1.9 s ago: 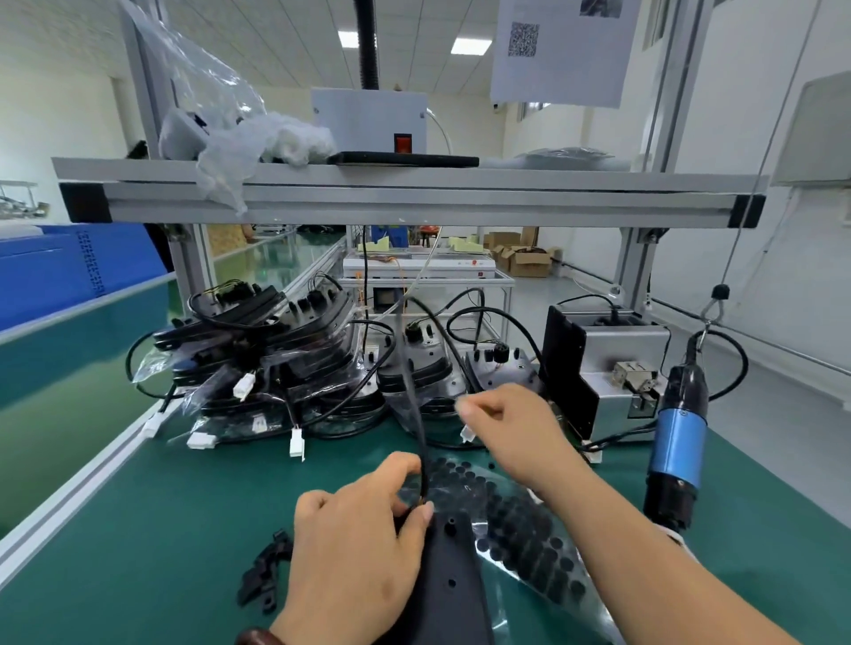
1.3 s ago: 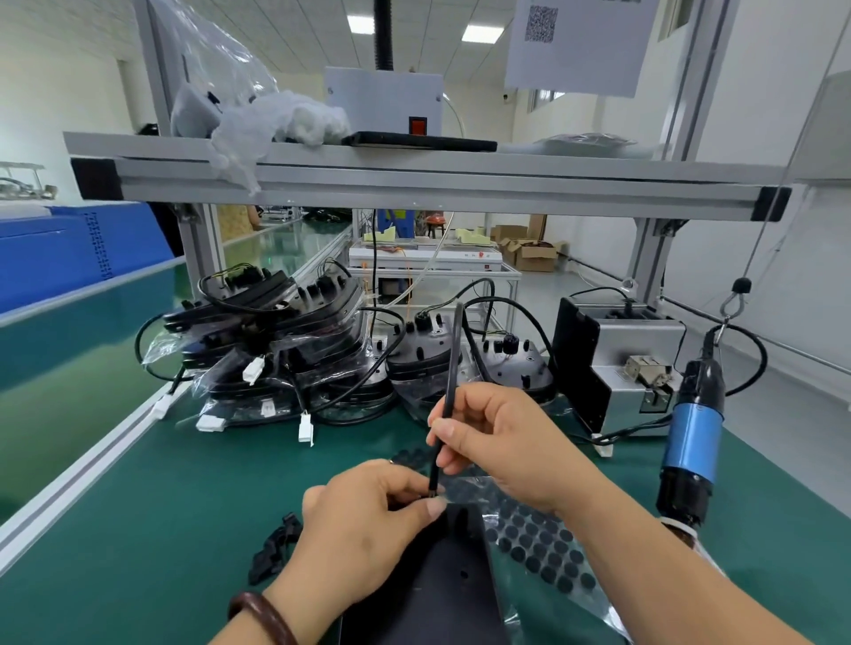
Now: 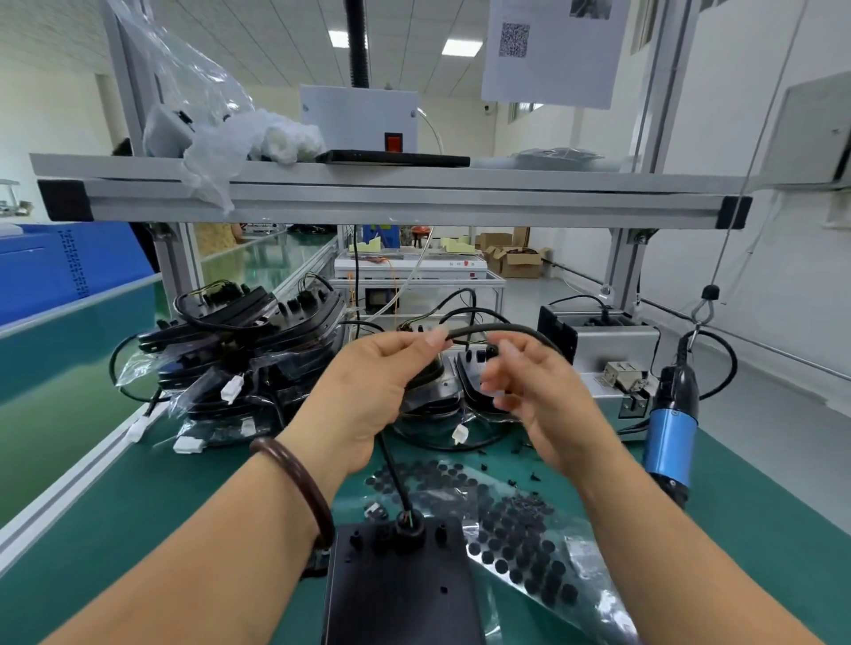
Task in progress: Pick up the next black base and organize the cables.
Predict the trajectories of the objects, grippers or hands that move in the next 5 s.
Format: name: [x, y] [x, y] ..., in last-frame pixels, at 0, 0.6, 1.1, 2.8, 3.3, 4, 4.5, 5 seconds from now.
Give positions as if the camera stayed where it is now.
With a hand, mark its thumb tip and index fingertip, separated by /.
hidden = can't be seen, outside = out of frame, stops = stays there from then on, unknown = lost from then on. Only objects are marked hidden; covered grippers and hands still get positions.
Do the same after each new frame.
black cable with white connector: [459, 331] [435, 355] [439, 416] [312, 470] [277, 488] [257, 486] [316, 552] [316, 552]
small cable clamp: [376, 512] [376, 512] [376, 512] [376, 512] [376, 512] [366, 509] [363, 479] [353, 453]
left hand: [444, 331]/[452, 348] [429, 349]/[441, 324] [419, 381]/[425, 390] [390, 531]/[407, 492] [387, 550]/[419, 505] [367, 580]/[395, 548] [329, 478]/[346, 429] [350, 447]/[360, 433]
right hand: [499, 337]/[485, 339] [468, 334]/[449, 349] [510, 449]/[492, 464] [431, 438]/[429, 457] [396, 503]/[435, 543] [372, 509]/[368, 502] [354, 473]/[359, 469] [363, 436]/[346, 444]

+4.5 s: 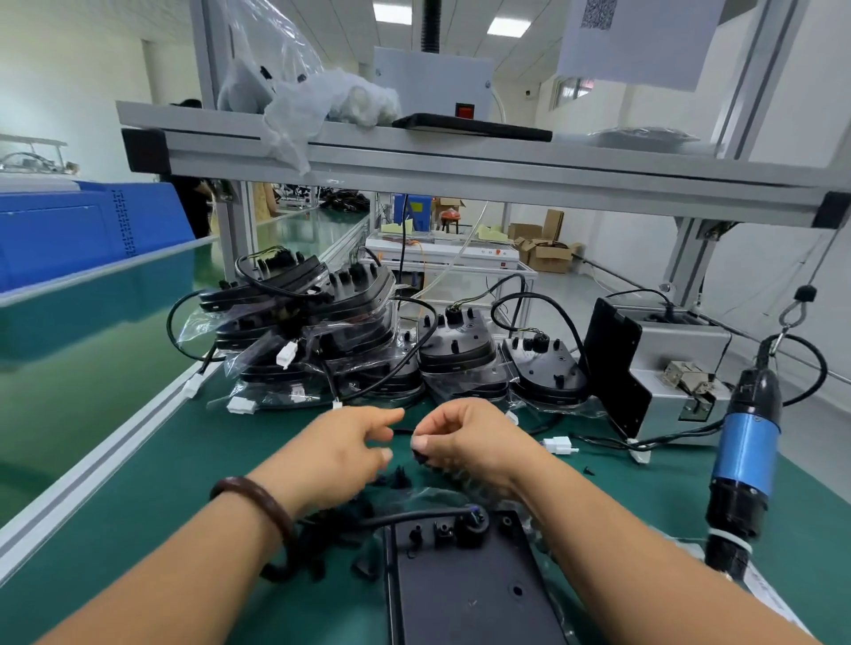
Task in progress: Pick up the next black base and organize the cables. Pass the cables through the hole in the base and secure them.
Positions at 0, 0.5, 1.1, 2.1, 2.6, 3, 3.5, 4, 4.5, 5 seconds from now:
black cable with white connector: [379, 521] [379, 521] [379, 521] [406, 437] [407, 436] [410, 438] [410, 438] [407, 437] stops
small cable clamp: [420, 455] [415, 428] [443, 417] [446, 490] [447, 493] [444, 502] [447, 495] stops
left hand: [388, 450]/[403, 404] [409, 422]/[420, 409] [424, 446]/[426, 448] [438, 505]/[449, 493] [436, 506]/[441, 502] [434, 500]/[435, 505] [441, 504]/[437, 502] [446, 502]/[443, 505] [449, 497]/[444, 509] [455, 498]/[446, 501]
right hand: [411, 448]/[417, 444] [425, 412]/[408, 418] [444, 416]/[441, 420] [442, 478]/[442, 486] [444, 477]/[444, 483] [439, 485]/[441, 493] [442, 477]/[445, 487] [445, 479]/[448, 487] [440, 475]/[448, 485] [439, 472]/[446, 485]

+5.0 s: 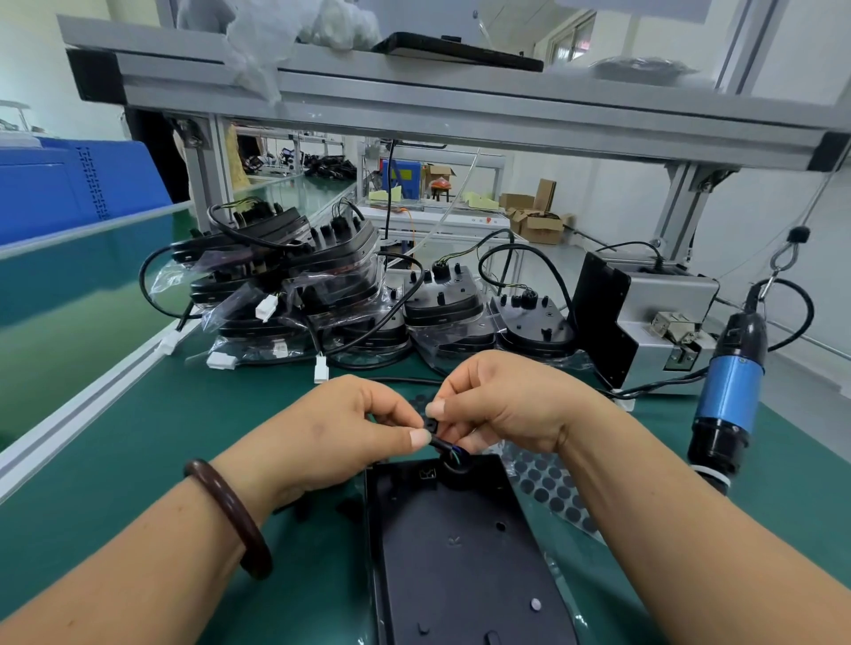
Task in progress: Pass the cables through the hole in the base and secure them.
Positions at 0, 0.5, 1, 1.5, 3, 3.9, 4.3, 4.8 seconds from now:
black cable with white connector: [386, 379] [300, 403] [300, 402] [390, 380] [289, 416] [269, 420] [262, 423] [405, 386]
small cable clamp: [431, 426] [439, 435] [442, 433] [429, 439] [426, 465] [427, 458] stops
left hand: [438, 437]/[429, 441] [444, 442]/[432, 444] [446, 434]/[428, 443] [426, 436]/[419, 440] [441, 469]/[389, 455] [439, 469]/[415, 452] [447, 463]/[431, 446] [430, 462]/[440, 440]
right hand: [422, 414]/[429, 426] [419, 426]/[428, 427] [431, 426]/[432, 423] [419, 428]/[430, 431] [593, 399]/[594, 401] [423, 447]/[434, 454] [418, 457]/[425, 441] [425, 450]/[429, 416]

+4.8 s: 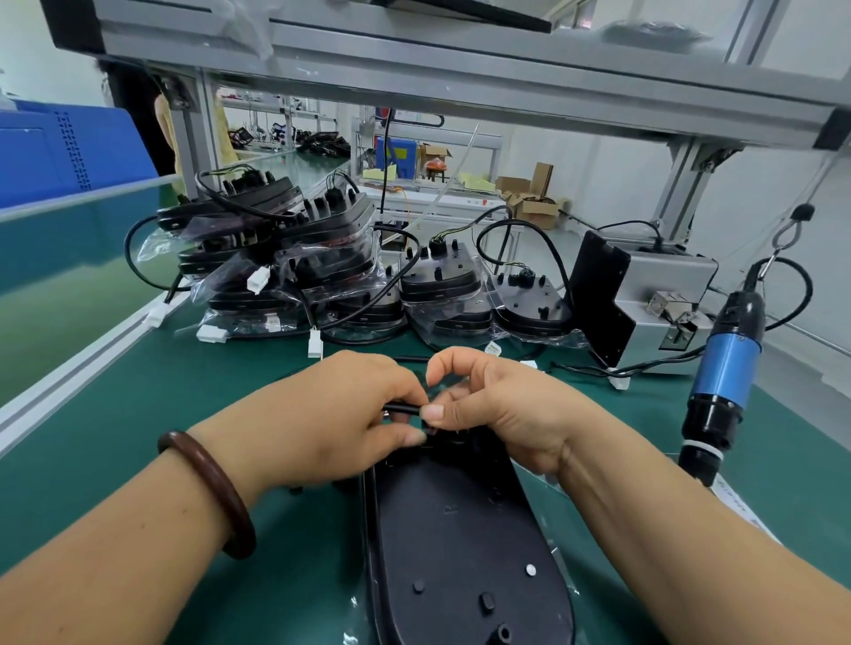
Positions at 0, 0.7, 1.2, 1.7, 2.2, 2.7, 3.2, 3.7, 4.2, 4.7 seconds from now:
black cable with white connector: [402, 358] [403, 359] [394, 359] [388, 360] [398, 365] [419, 377] [420, 374] [262, 397] [276, 390] [289, 385]
small cable clamp: [428, 426] [430, 417] [423, 417] [423, 422] [413, 431] [413, 435] [411, 434] [415, 437] [420, 440] [424, 443]
left hand: [427, 433]/[437, 412] [425, 419]/[439, 427] [420, 427]/[441, 423] [420, 423]/[424, 425] [407, 429]/[418, 429] [408, 418]/[421, 418] [408, 426]/[419, 422] [443, 456]/[435, 418] [439, 461]/[439, 439] [441, 463]/[434, 433]
right hand: [422, 422]/[427, 388] [414, 408]/[418, 409] [420, 409]/[424, 417] [421, 409]/[425, 424] [429, 440]/[431, 448] [428, 431]/[432, 439] [443, 446]/[450, 460] [439, 451]/[439, 466] [457, 458]/[418, 439] [720, 310]/[720, 354]

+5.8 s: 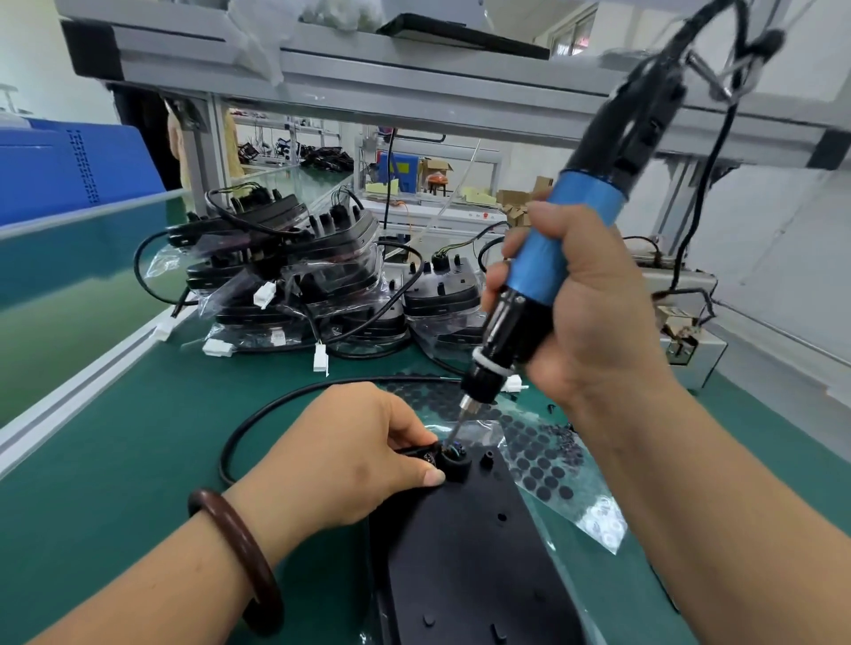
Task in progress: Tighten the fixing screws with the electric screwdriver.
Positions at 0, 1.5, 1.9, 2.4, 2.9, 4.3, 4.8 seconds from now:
blue and black electric screwdriver: [558, 239] [454, 244] [446, 248] [457, 247] [459, 243] [456, 249] [455, 249]
left hand: [447, 475]/[434, 446] [447, 467]/[427, 460] [437, 470]/[443, 445] [412, 456]/[435, 444] [417, 447]/[433, 452] [442, 469]/[427, 435] [443, 469]/[428, 435]
right hand: [516, 214]/[525, 209] [384, 256]/[386, 222] [388, 261]/[374, 233] [394, 268]/[384, 233] [391, 263]/[396, 222] [395, 276]/[386, 224] [392, 283]/[387, 225]

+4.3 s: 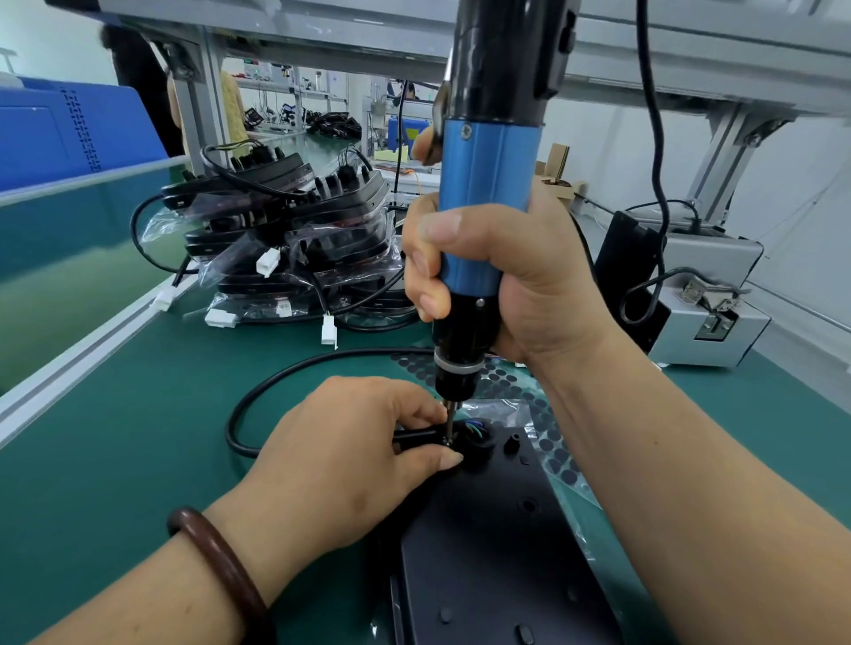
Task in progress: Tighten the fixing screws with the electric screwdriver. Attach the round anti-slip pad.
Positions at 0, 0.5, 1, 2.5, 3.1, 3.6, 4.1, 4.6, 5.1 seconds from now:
black cable with white connector: [286, 371] [287, 371] [284, 370] [347, 349] [375, 441] stops
blue and black electric screwdriver: [487, 199] [485, 201] [485, 198] [762, 309] [730, 335] [762, 339] [776, 348] [799, 350] [799, 350]
clear sheet of round black pads: [539, 423] [539, 423] [539, 423] [539, 423] [539, 423] [549, 434] [490, 375] [447, 369] [448, 363]
left hand: [462, 453]/[445, 414] [463, 452]/[446, 414] [461, 464]/[462, 421] [479, 436]/[446, 423] [543, 370]/[555, 349] [543, 448]/[551, 392] [519, 369]/[528, 352] [507, 349]/[510, 340] [513, 313]/[509, 331]
right hand: [415, 230]/[402, 170] [410, 240]/[404, 171] [411, 246]/[409, 182] [704, 289]/[707, 289] [725, 284]/[691, 325] [760, 271]/[796, 359] [803, 270]/[812, 348] [517, 344]/[518, 314] [515, 334]/[516, 326]

